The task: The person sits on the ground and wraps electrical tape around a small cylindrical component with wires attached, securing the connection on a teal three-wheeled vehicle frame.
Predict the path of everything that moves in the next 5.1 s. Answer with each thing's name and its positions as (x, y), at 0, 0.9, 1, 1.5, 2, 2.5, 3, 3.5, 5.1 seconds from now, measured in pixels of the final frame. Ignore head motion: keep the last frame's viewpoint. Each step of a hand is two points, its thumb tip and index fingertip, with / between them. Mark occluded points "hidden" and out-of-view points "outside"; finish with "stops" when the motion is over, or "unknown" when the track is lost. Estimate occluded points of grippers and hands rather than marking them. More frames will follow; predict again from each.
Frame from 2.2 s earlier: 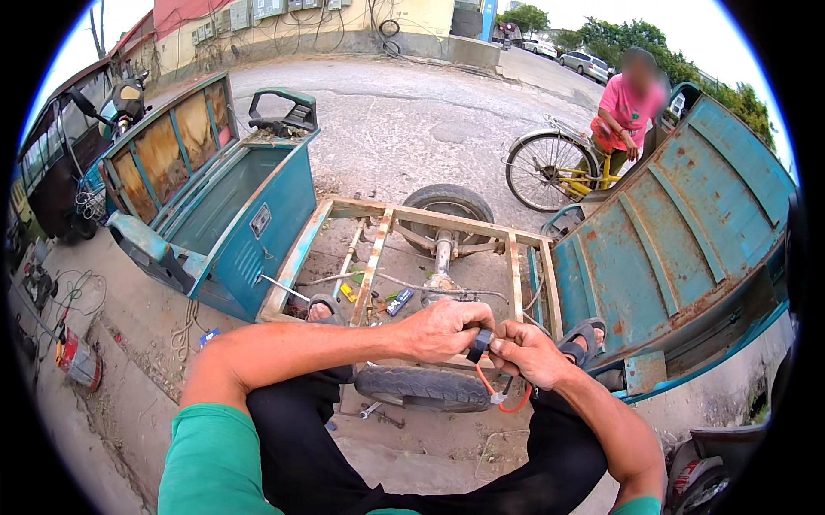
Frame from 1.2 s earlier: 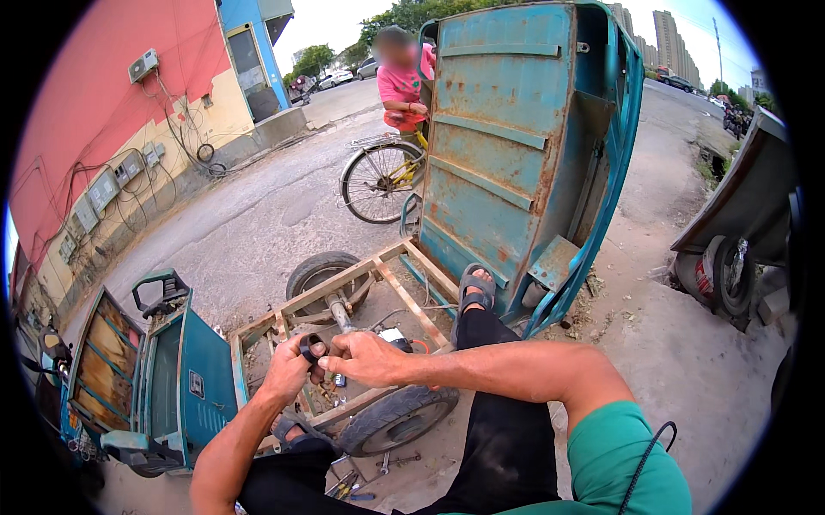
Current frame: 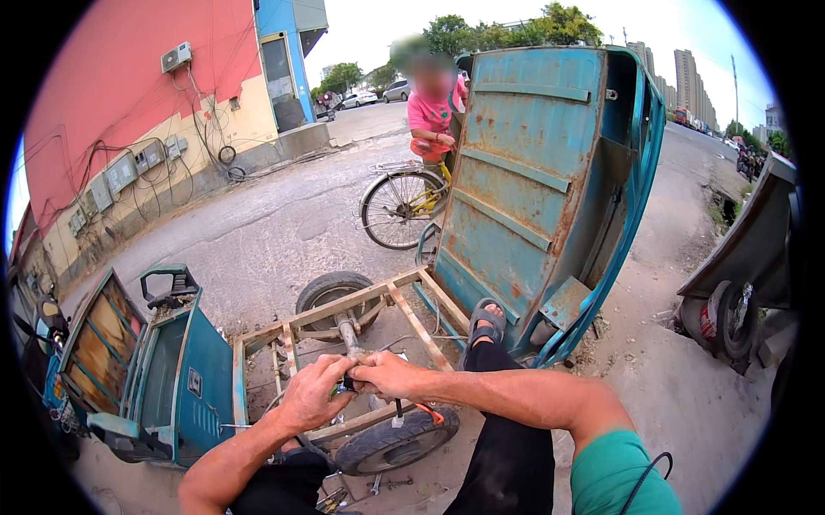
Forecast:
black electrical tape roll: (348, 382) (344, 390) (346, 391) (346, 387) (332, 376) (346, 369) (350, 377) (347, 385) (348, 392)
left hand: (349, 395)/(353, 359) (341, 388)/(345, 369) (341, 385)/(345, 368) (335, 393)/(343, 367) (329, 364)/(335, 367) (336, 365)/(340, 341) (341, 381)/(346, 364) (332, 390)/(338, 374) (334, 393)/(339, 382)

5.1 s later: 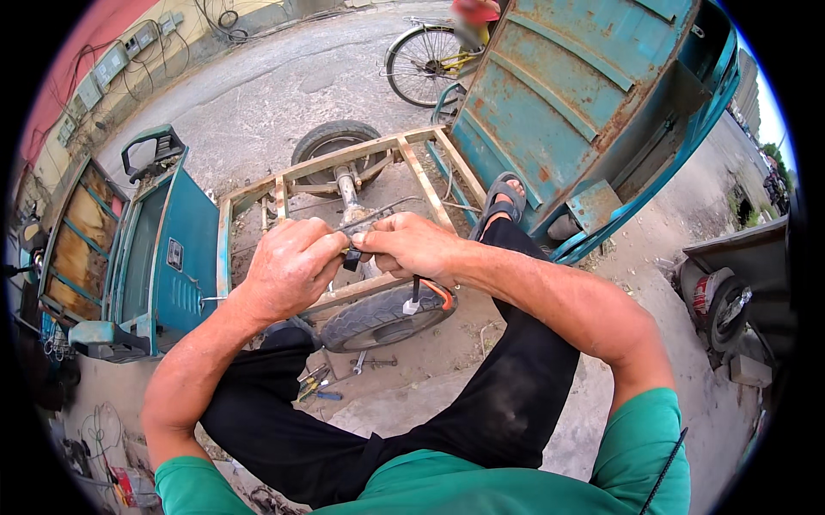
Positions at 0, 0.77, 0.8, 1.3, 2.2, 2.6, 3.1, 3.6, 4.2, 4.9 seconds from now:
black electrical tape roll: (351, 257) (328, 232) (329, 231) (353, 245) (334, 215) (350, 241) (351, 262) (334, 240) (361, 237) (349, 265)
wire bundle with orange lead and white connector: (416, 287) (403, 275) (401, 277) (405, 277) (398, 271) (405, 275) (399, 285) (402, 281) (413, 278) (410, 287)
left hand: (332, 259)/(341, 243) (331, 219)/(333, 222) (330, 217)/(332, 221) (337, 242)/(348, 219) (335, 212)/(335, 222) (336, 233)/(341, 206) (334, 252)/(356, 230) (337, 227)/(337, 225) (344, 248)/(352, 209) (340, 256)/(354, 237)
right hand: (356, 238)/(367, 260) (357, 239)/(371, 247) (356, 241)/(371, 247) (354, 227)/(374, 247) (358, 228)/(382, 244) (359, 228)/(388, 248) (361, 229)/(373, 254) (361, 227)/(368, 248) (368, 215)/(381, 240) (356, 226)/(366, 248)

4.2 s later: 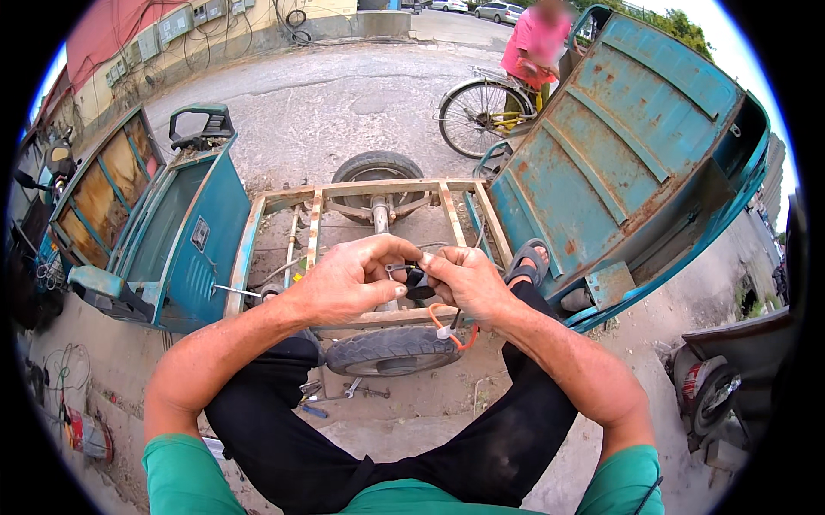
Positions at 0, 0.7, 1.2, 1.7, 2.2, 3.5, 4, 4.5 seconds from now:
black electrical tape roll: (414, 276) (400, 299) (384, 269) (383, 260) (394, 256) (404, 297) (400, 249) (409, 276)
wire bundle with orange lead and white connector: (450, 323) (448, 331) (445, 322) (413, 280) (416, 271) (441, 329) (440, 315) (449, 323)
left hand: (397, 282)/(410, 248) (392, 288)/(413, 275) (397, 259)/(396, 251) (400, 257)/(394, 258) (393, 259)/(393, 253) (404, 283)/(416, 271) (402, 245)/(399, 253) (398, 271)/(410, 252)
right hand: (423, 257)/(429, 282) (410, 264)/(414, 286) (411, 258)/(408, 282) (407, 282)/(415, 284) (403, 278)/(414, 287) (421, 262)/(422, 286) (415, 272)/(428, 288) (417, 264)/(425, 291)

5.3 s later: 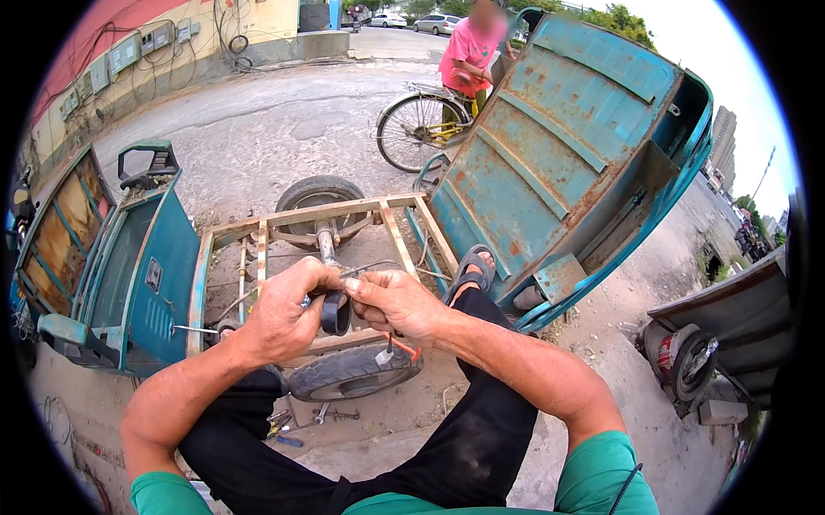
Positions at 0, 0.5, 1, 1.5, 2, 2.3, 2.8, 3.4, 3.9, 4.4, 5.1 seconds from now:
black electrical tape roll: (335, 313) (324, 274) (340, 307) (348, 312) (344, 319) (334, 285) (350, 271) (344, 295) (338, 323) (347, 319) (357, 276)
wire bundle with orange lead and white connector: (391, 342) (383, 337) (389, 339) (385, 344) (379, 346) (376, 334) (372, 327) (348, 285) (369, 342) (363, 344) (389, 332)
left hand: (322, 296)/(336, 287) (329, 273)/(329, 283) (334, 302)/(340, 278) (331, 313)/(348, 288) (330, 304)/(346, 291) (334, 272)/(337, 273) (333, 279)/(337, 265) (330, 291)/(335, 281) (332, 287)/(332, 280) (336, 287)/(338, 282) (330, 293)/(333, 281)
right hand: (347, 282)/(355, 304) (345, 289)/(361, 309) (348, 293)/(363, 315) (358, 290)/(370, 311) (356, 280)/(367, 306) (353, 278)/(368, 304) (343, 294)/(371, 309) (348, 296)/(358, 280) (353, 322)/(350, 298) (354, 307)/(353, 286) (351, 281)/(347, 292)

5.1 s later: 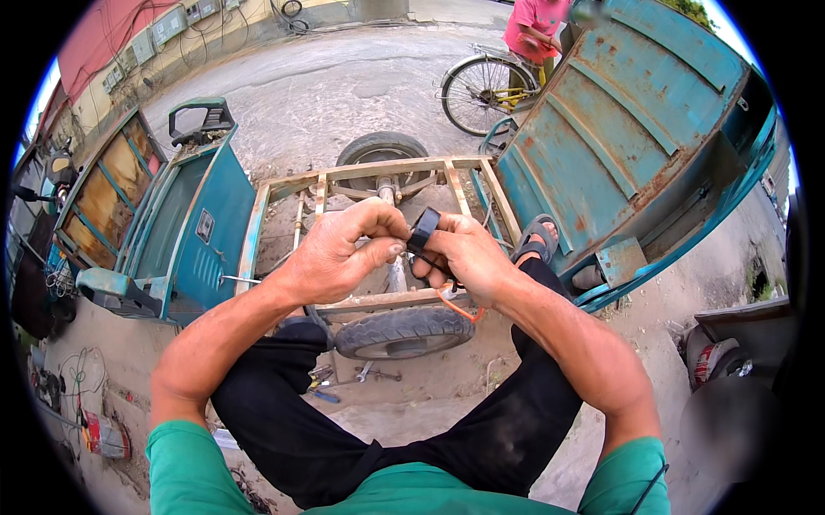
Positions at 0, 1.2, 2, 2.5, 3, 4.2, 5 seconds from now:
black electrical tape roll: (423, 230) (416, 262) (417, 279) (400, 257) (399, 221) (400, 226) (394, 276)
wire bundle with orange lead and white connector: (451, 294) (431, 302) (441, 304) (372, 232) (376, 228) (369, 226) (385, 245)
left hand: (393, 246)/(398, 233) (406, 251)/(397, 259) (405, 248)/(399, 266) (375, 229)/(366, 240) (378, 229)/(370, 233) (374, 234)/(364, 244) (373, 238)/(366, 241)
right hand: (416, 236)/(411, 247) (422, 269)/(412, 234) (428, 273)/(420, 245) (414, 246)/(410, 233) (410, 222)/(404, 236) (403, 256)/(404, 205) (406, 264)/(399, 254)

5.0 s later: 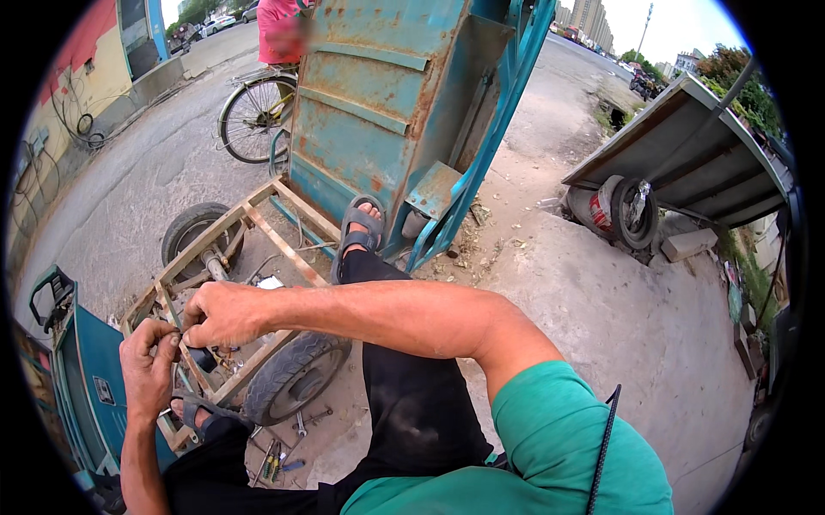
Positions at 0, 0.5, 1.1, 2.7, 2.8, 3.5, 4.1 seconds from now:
black electrical tape roll: (201, 354) (215, 317) (234, 334) (235, 357) (233, 357) (230, 345) (214, 314)
wire bundle with orange lead and white connector: (182, 333) (266, 333) (266, 352) (215, 348) (214, 347) (213, 336) (249, 337)
left hand: (172, 333)/(170, 339) (166, 311)/(134, 267) (116, 257)/(89, 240) (206, 343)/(222, 361) (204, 342)/(222, 360) (213, 340)/(228, 354) (198, 350)/(197, 349)
right hand: (197, 341)/(197, 332) (209, 315)/(204, 305) (236, 324)/(217, 321) (239, 345)/(227, 341) (237, 344)/(226, 340) (233, 331)/(216, 331) (202, 314)/(208, 319)

